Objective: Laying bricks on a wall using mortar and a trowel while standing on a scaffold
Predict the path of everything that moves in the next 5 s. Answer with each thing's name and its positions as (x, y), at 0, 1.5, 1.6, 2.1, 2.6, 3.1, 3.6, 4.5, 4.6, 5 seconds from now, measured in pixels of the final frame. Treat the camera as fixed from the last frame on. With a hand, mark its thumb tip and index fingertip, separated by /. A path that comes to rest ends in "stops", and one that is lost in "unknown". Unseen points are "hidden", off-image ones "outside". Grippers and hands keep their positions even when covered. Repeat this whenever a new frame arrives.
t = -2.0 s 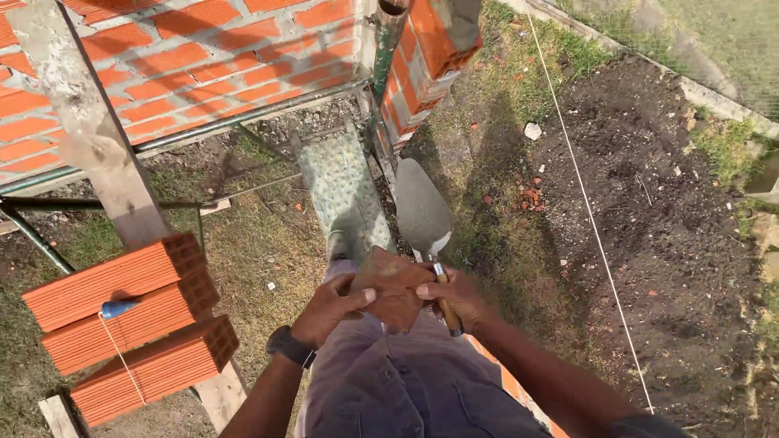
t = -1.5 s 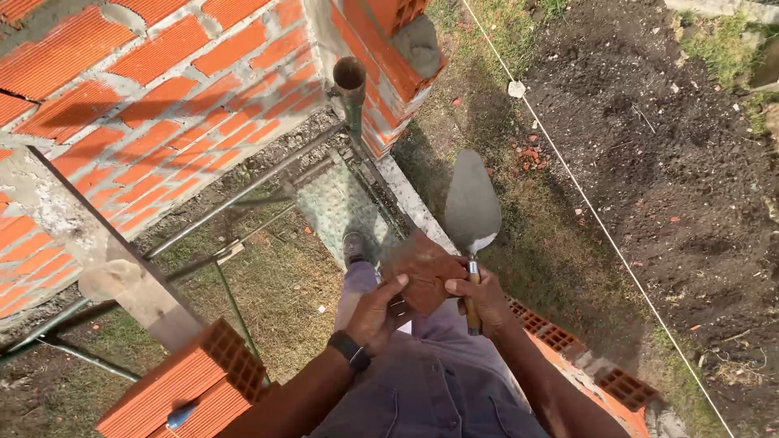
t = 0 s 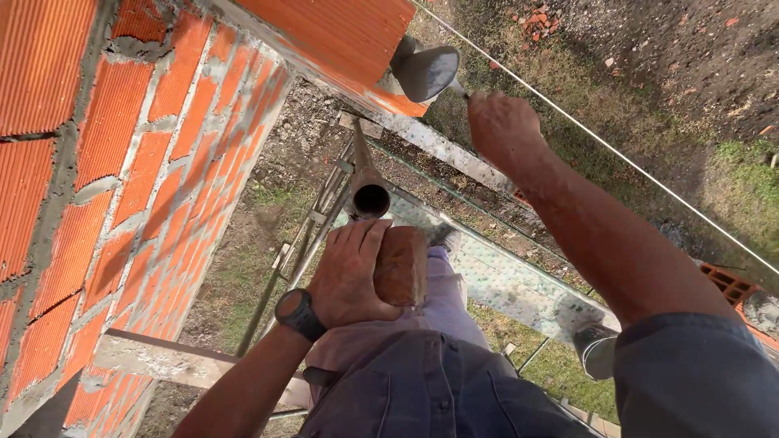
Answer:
steel trowel with wooden handle: (435, 77) (470, 110) (468, 105) (437, 77) (446, 93) (462, 117) (448, 147) (441, 228) (438, 228) (446, 211)
solid reddish-brown half brick: (399, 265) (371, 196) (366, 198) (356, 189) (357, 189) (362, 184) (370, 176) (438, 96) (429, 88) (418, 79)
left hand: (400, 307)/(393, 217) (373, 234)/(360, 141) (369, 235)/(354, 144) (364, 233)/(339, 137) (364, 231)/(343, 136) (365, 227)/(350, 131) (369, 214)/(364, 121) (421, 118)/(459, 64) (416, 114)/(449, 56) (407, 104)/(440, 46)
right hand: (490, 126)/(489, 109) (470, 157)/(474, 153) (469, 153)/(474, 149) (466, 144)/(467, 125) (500, 149)/(491, 126) (498, 176)/(495, 163) (453, 180)/(445, 195) (448, 245)/(447, 261) (446, 248)/(445, 261) (448, 237)/(451, 251)

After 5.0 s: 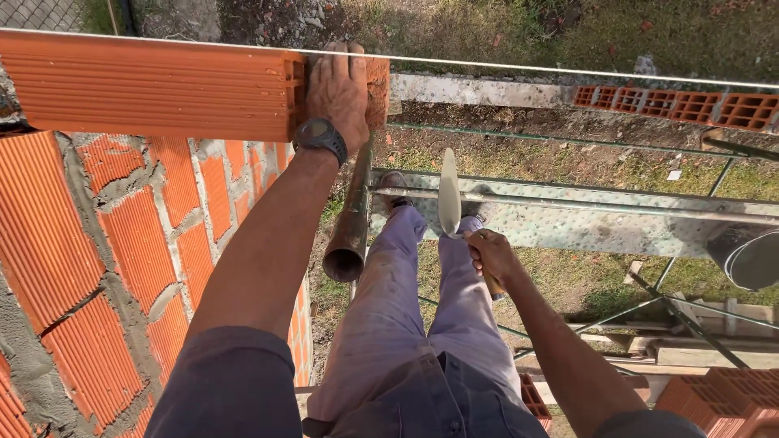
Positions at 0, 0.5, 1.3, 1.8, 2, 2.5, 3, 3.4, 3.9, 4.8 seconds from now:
steel trowel with wooden handle: (454, 207) (446, 152) (397, 99) (376, 91) (375, 92) (364, 98) (373, 101) (398, 142) (424, 173) (415, 180)
left hand: (356, 121)/(356, 44) (344, 111)/(349, 46) (369, 126)/(351, 76) (362, 124)/(350, 74) (364, 125)/(349, 74) (352, 127)/(345, 78) (350, 127)/(346, 78) (366, 127)/(348, 81) stops
right hand: (466, 234)/(474, 249) (462, 204)/(467, 216) (426, 161)/(425, 179) (409, 151)/(416, 169) (409, 151)/(418, 170) (402, 153)/(410, 175) (413, 157)/(420, 173) (424, 186)/(433, 198) (451, 222)/(459, 235) (468, 225)/(479, 244)

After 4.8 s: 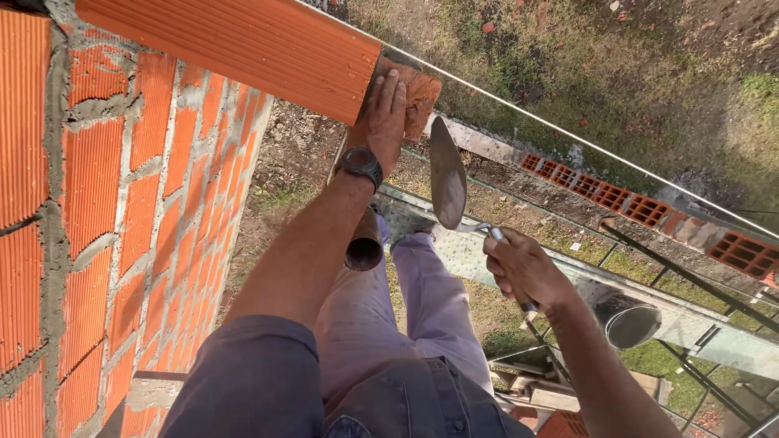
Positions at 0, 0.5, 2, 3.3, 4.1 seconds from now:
steel trowel with wooden handle: (453, 189) outside (445, 68) outside (476, 213)
left hand: (384, 120)/(401, 83) (423, 226)/(394, 215) (420, 217)/(388, 216) (422, 217)/(388, 217) (410, 229)/(401, 232)
right hand: (493, 238)/(496, 257) (611, 16)/(621, 47) (476, 41)/(494, 30) outside (458, 232)/(469, 247)

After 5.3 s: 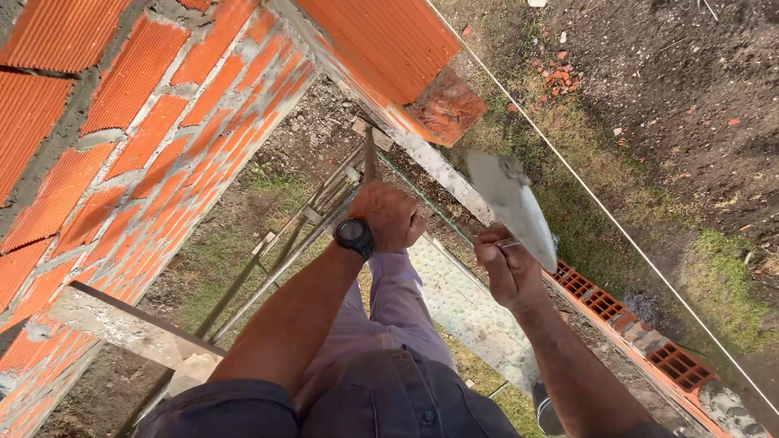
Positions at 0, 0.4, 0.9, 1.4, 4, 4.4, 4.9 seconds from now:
steel trowel with wooden handle: (511, 213) (481, 134) (471, 323) (407, 432) hidden hidden hidden
left hand: (415, 214)/(406, 217) (429, 216)/(416, 218) (406, 200)/(380, 200) unknown
right hand: (485, 239)/(473, 251) (467, 185)/(468, 216) (457, 361)/(449, 368) (380, 434)/outside unknown

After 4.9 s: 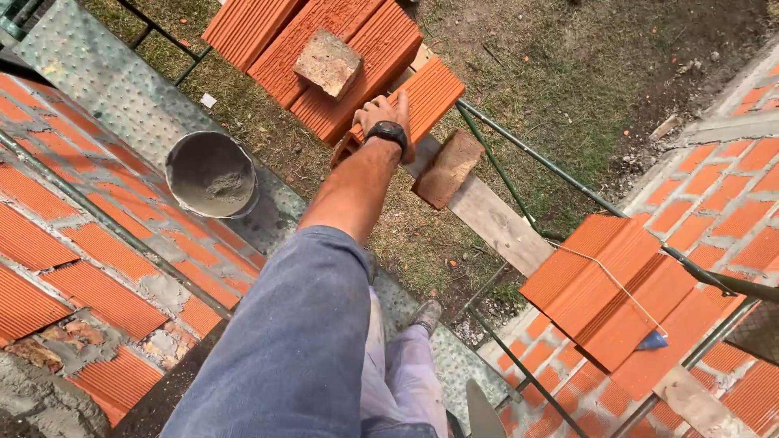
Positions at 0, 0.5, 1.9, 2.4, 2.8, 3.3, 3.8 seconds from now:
steel trowel with wooden handle: hidden (495, 330) (312, 275) (159, 300) (117, 282) (246, 187) (306, 163)
ribbed orange hollow brick: (408, 109) (344, 245) (197, 339) outside outside outside hidden
left hand: (406, 145)/(404, 88) (371, 246)/(326, 189) (234, 433)/(138, 394) outside outside outside unknown

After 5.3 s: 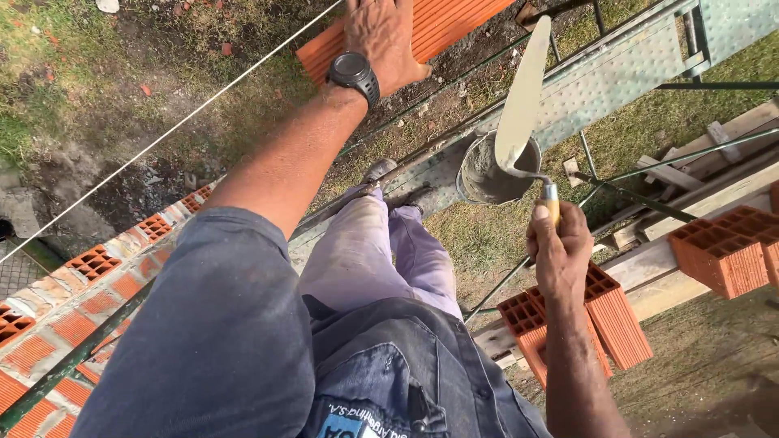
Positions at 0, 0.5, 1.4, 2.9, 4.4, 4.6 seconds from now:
steel trowel with wooden handle: (523, 116) (484, 3) (484, 5) (484, 13) outside outside
ribbed orange hollow brick: (408, 27) (393, 17) (399, 12) (401, 23) (406, 18) (407, 13)
left hand: (432, 66)/outside (398, 90)/(376, 57) (330, 54)/(323, 45) (326, 60)/(325, 56) (341, 45)/(315, 64) (337, 45)/(310, 64)
right hand: (540, 209)/(538, 213) (519, 98)/(497, 107) (488, 106)/(477, 124) (484, 103)/(476, 122) (492, 95)/(476, 116) (506, 85)/(491, 107)

